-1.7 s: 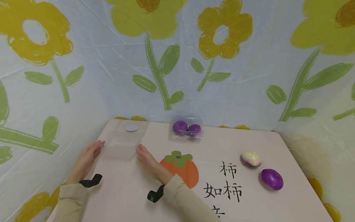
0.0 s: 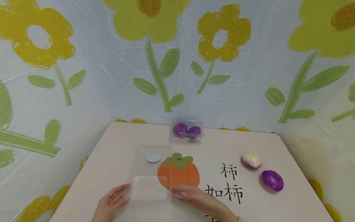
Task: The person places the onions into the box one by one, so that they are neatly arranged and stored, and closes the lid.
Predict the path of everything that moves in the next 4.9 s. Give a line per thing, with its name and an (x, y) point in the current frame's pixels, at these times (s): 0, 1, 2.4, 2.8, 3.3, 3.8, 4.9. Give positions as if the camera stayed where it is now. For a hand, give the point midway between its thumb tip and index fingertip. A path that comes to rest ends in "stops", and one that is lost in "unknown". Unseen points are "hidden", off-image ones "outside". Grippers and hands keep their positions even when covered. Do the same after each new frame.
clear plastic clamshell box with round sticker: (151, 178) (184, 174) stops
left hand: (128, 191) (165, 187) (170, 178) (171, 182) (173, 184) (171, 187) (171, 186)
right hand: (177, 192) (214, 189) (269, 167) (294, 169) (284, 177) (277, 178) (277, 174)

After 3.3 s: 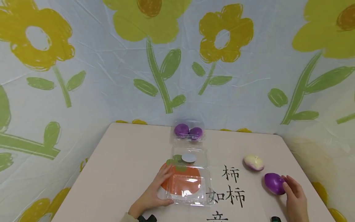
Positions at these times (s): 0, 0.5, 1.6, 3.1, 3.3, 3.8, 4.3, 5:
purple onion: (275, 184) (276, 183) (276, 178) (232, 162) (223, 163) (195, 175) (180, 180) (178, 180)
right hand: (287, 180) (280, 181) (280, 176) (233, 161) (224, 163) (193, 175) (179, 181) (176, 181)

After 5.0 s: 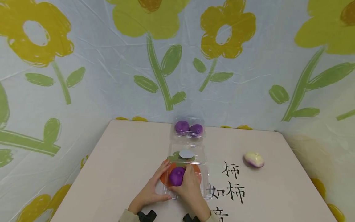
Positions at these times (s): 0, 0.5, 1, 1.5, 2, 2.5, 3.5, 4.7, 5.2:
cream-white onion with purple base: (254, 160) (254, 160) (254, 160) (254, 160) (254, 160) (254, 160) (256, 156) (219, 163) (202, 180)
right hand: (177, 178) (179, 177) (191, 176) (221, 160) (257, 150) (262, 158) (260, 157) (221, 165) (203, 182)

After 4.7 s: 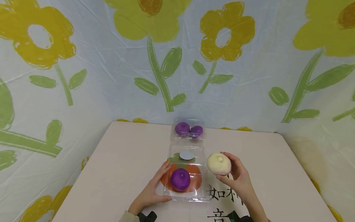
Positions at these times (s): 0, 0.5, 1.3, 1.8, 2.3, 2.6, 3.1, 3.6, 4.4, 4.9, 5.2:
cream-white onion with purple base: (219, 164) (202, 181) (198, 187) stops
right hand: (221, 166) (203, 183) (197, 187) (197, 185) (209, 167) (212, 163) (206, 167) stops

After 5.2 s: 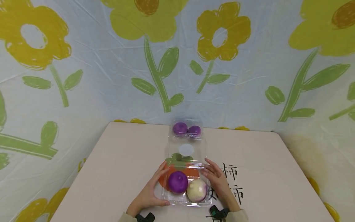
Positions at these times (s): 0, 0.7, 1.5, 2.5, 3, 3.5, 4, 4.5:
clear plastic clamshell box with round sticker: (186, 177) (187, 176) (187, 182) (187, 183) stops
left hand: (170, 187) (168, 184) (168, 185) (165, 180) (164, 185) (166, 201) (169, 205) (169, 205)
right hand: (206, 168) (207, 167) (207, 170) (209, 173) (211, 186) (211, 195) (211, 203) (208, 206)

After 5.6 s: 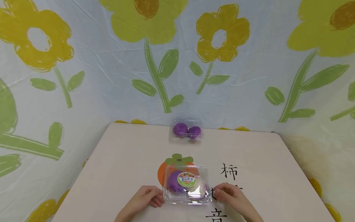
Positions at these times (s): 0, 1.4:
clear plastic clamshell box with round sticker: (187, 185) (187, 176)
purple onion: (177, 181) (179, 173)
cream-white onion with purple base: (196, 189) (197, 179)
left hand: (163, 196) (172, 176)
right hand: (215, 193) (203, 176)

